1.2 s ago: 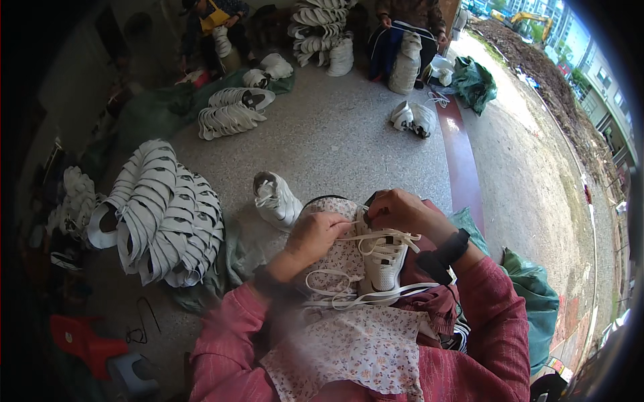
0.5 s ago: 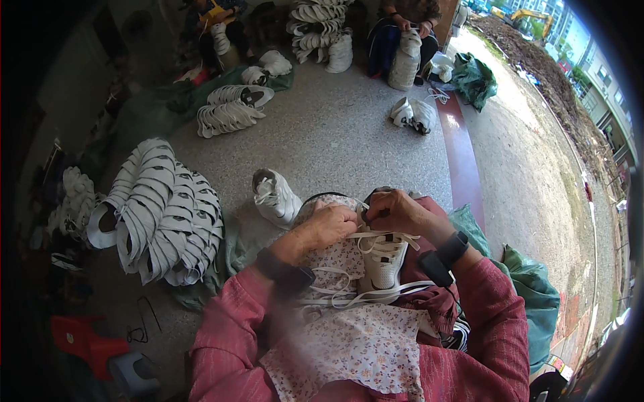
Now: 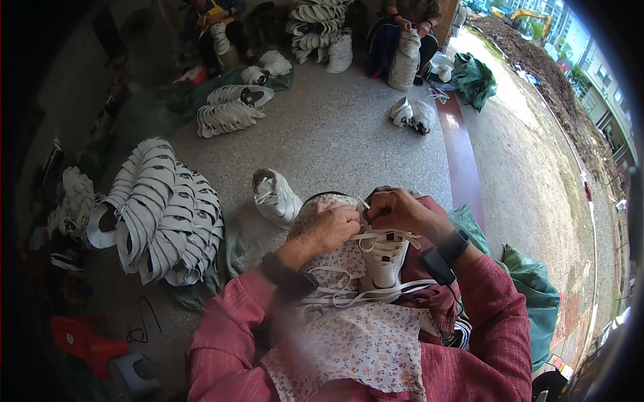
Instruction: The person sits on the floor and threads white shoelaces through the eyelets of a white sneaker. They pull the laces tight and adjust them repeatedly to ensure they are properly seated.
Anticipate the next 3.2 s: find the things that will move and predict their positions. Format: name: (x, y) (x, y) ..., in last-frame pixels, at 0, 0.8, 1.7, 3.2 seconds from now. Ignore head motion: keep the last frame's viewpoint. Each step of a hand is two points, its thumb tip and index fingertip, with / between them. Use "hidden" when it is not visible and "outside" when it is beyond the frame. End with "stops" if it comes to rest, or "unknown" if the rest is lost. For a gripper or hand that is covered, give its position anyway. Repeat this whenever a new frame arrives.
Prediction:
white shoelace: (380, 235) (379, 236) (392, 222) (388, 228)
left hand: (357, 226)/(353, 230) (359, 226)/(356, 221) (382, 226)/(373, 227) (361, 226)/(362, 222)
right hand: (375, 225)/(373, 219) (374, 225)/(373, 220) (441, 200)/(443, 201) (418, 232)/(415, 233)

